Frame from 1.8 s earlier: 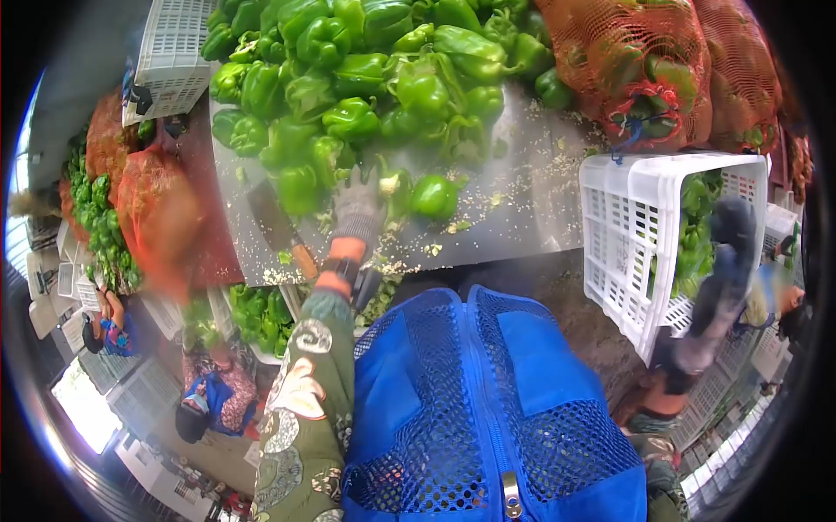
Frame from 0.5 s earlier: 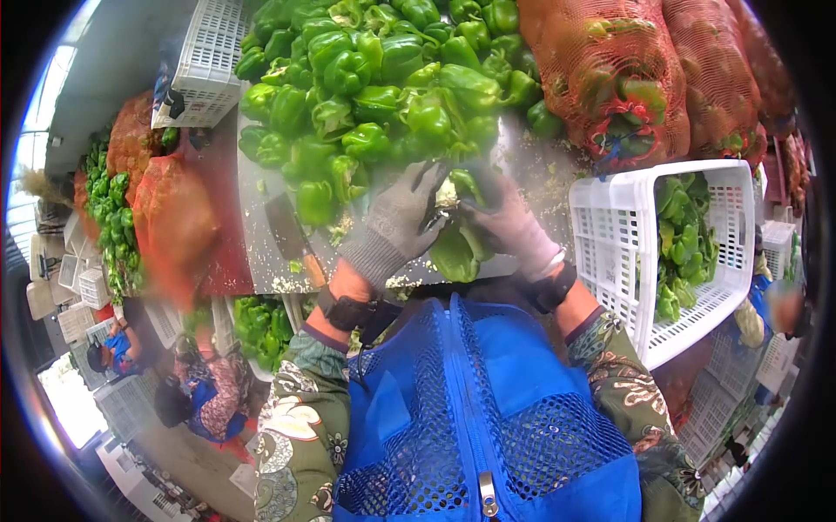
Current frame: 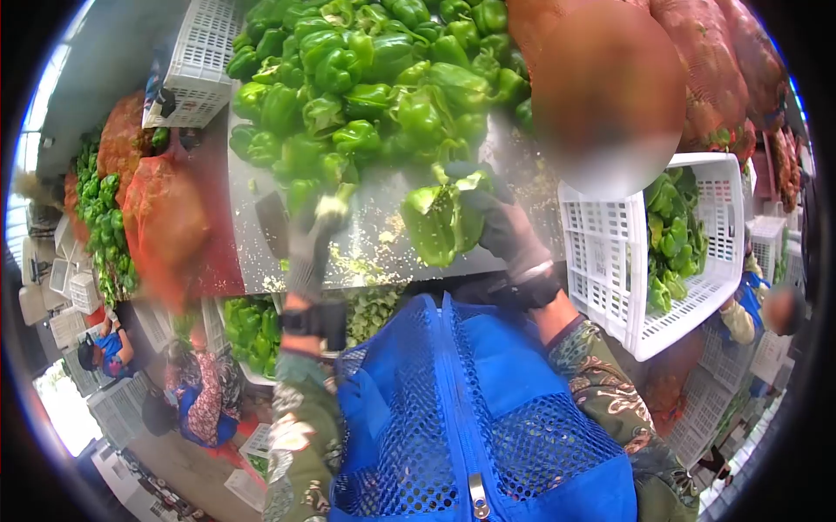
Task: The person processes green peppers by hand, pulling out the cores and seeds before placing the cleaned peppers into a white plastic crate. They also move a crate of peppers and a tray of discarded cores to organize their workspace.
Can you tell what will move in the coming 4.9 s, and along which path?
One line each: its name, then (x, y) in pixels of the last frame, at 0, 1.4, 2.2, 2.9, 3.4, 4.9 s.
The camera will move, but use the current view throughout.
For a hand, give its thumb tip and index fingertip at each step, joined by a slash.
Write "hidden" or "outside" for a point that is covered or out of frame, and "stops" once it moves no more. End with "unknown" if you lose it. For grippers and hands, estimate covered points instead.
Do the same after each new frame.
green bell pepper: hidden (464, 208) (459, 192) (398, 222) (407, 198) hidden
left hand: (333, 211)/(330, 190) (460, 199)/(450, 174) (470, 196)/(473, 186) (392, 241)/(379, 204) (386, 234)/(375, 198) (449, 190)/(453, 181)
right hand: (464, 194)/(453, 174) (525, 195)/(532, 171) (475, 172)/(454, 161) (396, 193)/(362, 199) (421, 153)/(385, 164) (511, 210)/(515, 186)

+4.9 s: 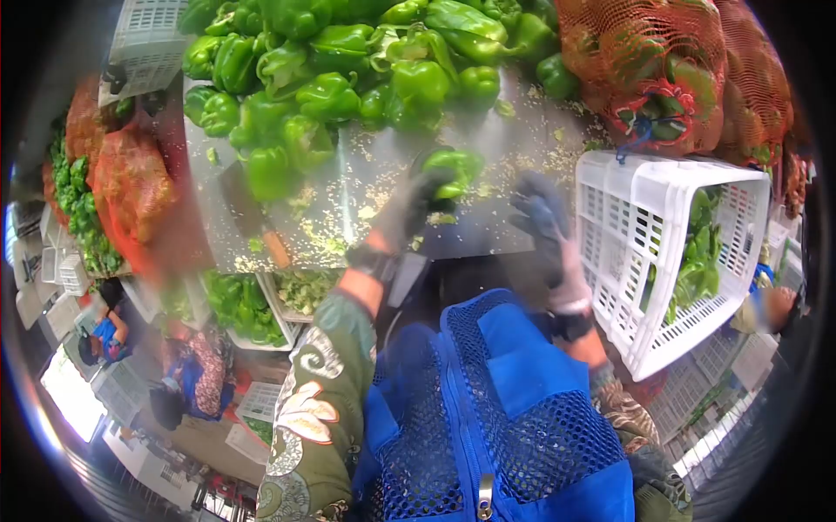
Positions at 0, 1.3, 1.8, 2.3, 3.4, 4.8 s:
green bell pepper: (451, 172) (422, 292) (409, 256) (453, 250) (518, 239) (453, 218)
left hand: (447, 173)/(452, 156) (385, 312)/(372, 270) (313, 248)/(310, 205) (353, 266)/(372, 238) (494, 260)/(489, 183) (336, 191)/(316, 137)
right hand: (528, 213)/(535, 177) (427, 346)/(407, 248) (418, 264)/(423, 200) (472, 248)/(468, 201) (532, 257)/(531, 203) (486, 178)/(454, 166)

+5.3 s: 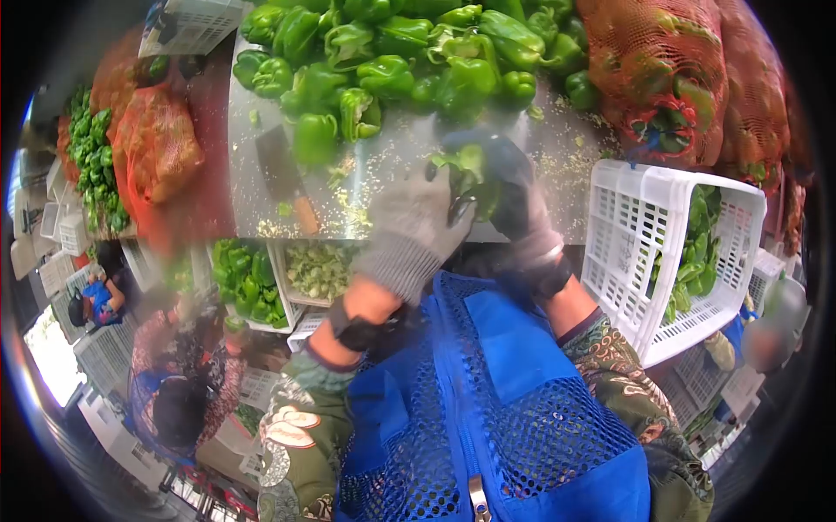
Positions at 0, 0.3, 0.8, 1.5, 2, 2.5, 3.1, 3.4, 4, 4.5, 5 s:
cleaver with wooden handle: (285, 175) (285, 175) (285, 175) (285, 175) (285, 175) (285, 175) (285, 175) (285, 175) (281, 169) (264, 140) (262, 144)
green bell pepper: (468, 180) (446, 165) (465, 166) (445, 169) hidden hidden hidden hidden hidden hidden hidden
small green pepper: hidden hidden hidden hidden (585, 111) (578, 137) hidden hidden hidden hidden hidden
left hand: (456, 202)/(451, 176) (445, 174)/(450, 181) (436, 168)/(427, 143) (432, 192)/(411, 184) (335, 234)/(330, 226) (442, 226)/(445, 193) (578, 144)/(583, 118) (528, 162)/(532, 142) (323, 205)/(294, 196) (266, 185)/(251, 167) (316, 152)/(288, 124)
right hand: (496, 144)/(462, 142) (445, 162)/(442, 138) (499, 151)/(460, 128) (444, 178)/(432, 141) (556, 113)/(583, 83) (565, 141)/(581, 121) (592, 180)/(599, 166) (523, 161)/(538, 145) (351, 191)/(343, 166) (314, 252)/(299, 235) (345, 257)/(336, 237)

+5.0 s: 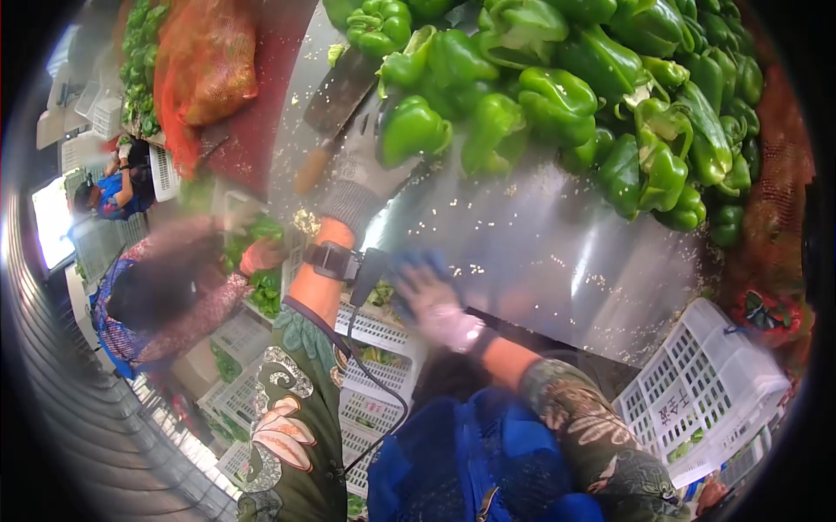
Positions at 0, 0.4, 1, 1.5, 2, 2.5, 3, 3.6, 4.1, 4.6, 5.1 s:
large green bell pepper: (414, 130) (476, 230) (608, 238) (562, 212) (564, 218) (656, 286) (691, 274) (676, 287) (655, 360) (668, 345) (692, 379)
left hand: (409, 158)/(383, 102) (485, 240)/(461, 190) (596, 230)/(583, 210) (556, 206)/(555, 203) (559, 242)/(536, 195) (658, 300)/(630, 305) (665, 287)/(648, 289) (621, 375)/(636, 311) (606, 446)/(630, 412) (602, 439)/(649, 375) (618, 471)/(676, 437)
right hand: (398, 302)/(395, 275) (507, 234)/(494, 195) (657, 245)/(652, 225) (724, 308)/(718, 273) (757, 422)/(773, 396) (646, 324)/(673, 287) (728, 289)/(744, 265) (643, 335)/(667, 297) (682, 400)/(680, 339) (669, 396)/(694, 329) (680, 433)/(713, 379)

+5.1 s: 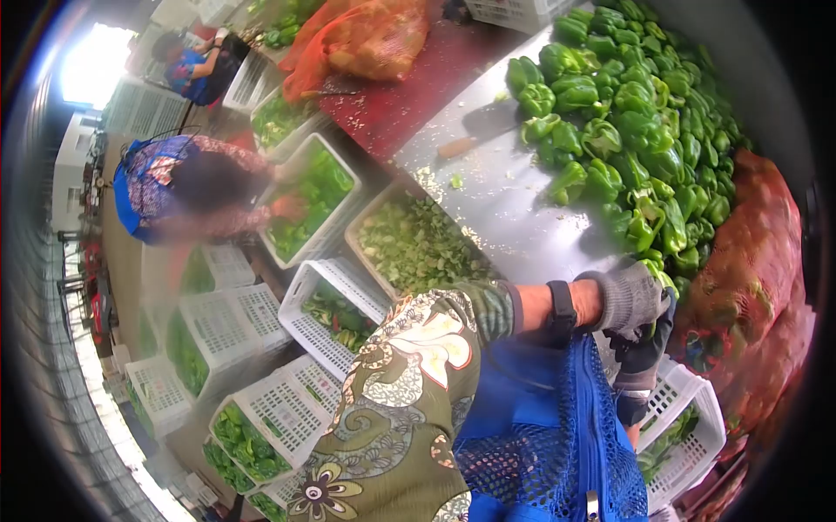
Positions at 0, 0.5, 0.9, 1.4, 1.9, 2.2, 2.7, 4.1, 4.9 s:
large green bell pepper: (657, 281) (676, 308) (671, 317) (672, 302) (659, 284) (645, 291) (658, 307) hidden hidden
left hand: (629, 334)/(657, 297) (663, 330)/(667, 313) (655, 343)/(658, 325) (614, 258)/(619, 247) (638, 324)/(660, 289) (627, 326)/(635, 301) (605, 270)/(611, 262) (661, 223)/(663, 223) (643, 245)/(655, 215)
right hand: (657, 317)/(668, 290) (667, 316)/(679, 292) (658, 333)/(680, 311) (693, 316)/(674, 288) (689, 306)/(663, 269) (673, 313)/(656, 282) (692, 321)/(673, 285) (663, 282)/(690, 261) (712, 438)/(712, 430)

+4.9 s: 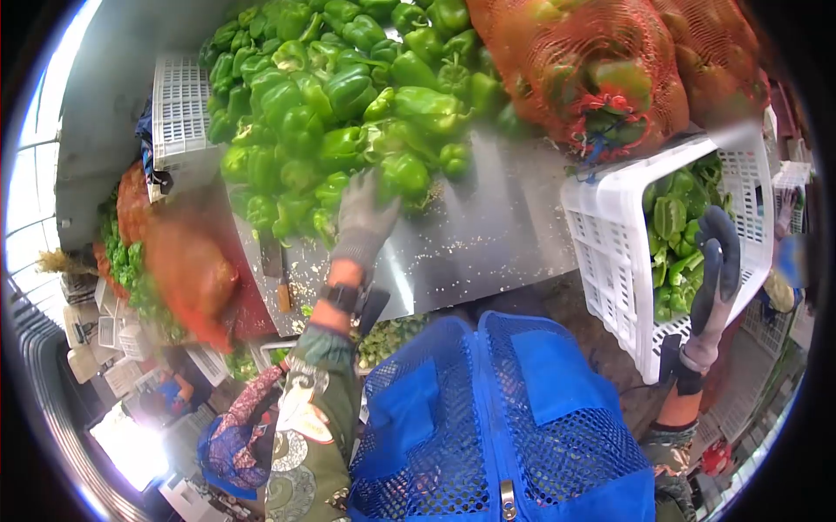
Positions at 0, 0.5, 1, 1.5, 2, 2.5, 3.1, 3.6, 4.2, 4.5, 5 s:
green bell pepper: (402, 176) (397, 179) (426, 230) (395, 268) (400, 282) (423, 308) (556, 349) (678, 288) (651, 234) (657, 248) (651, 259)
left hand: (398, 201)/(373, 165) (396, 197)/(389, 185) (396, 237)/(432, 241) (393, 280)/(371, 239) (396, 299)/(376, 258) (434, 316)/(417, 276) (525, 311)/(524, 274) (439, 363)/(424, 327) (618, 284)/(619, 225) (649, 286)/(631, 231) (654, 286)/(629, 226)
right hand: (721, 242)/(717, 214) (476, 207)/(481, 185) (447, 207)/(424, 191) (411, 250)/(384, 252) (389, 273)/(400, 254) (412, 291)/(418, 280) (562, 325)/(562, 303) (714, 228)/(699, 225) (682, 207)/(674, 199) (700, 214)/(689, 205) (710, 271)/(718, 209)

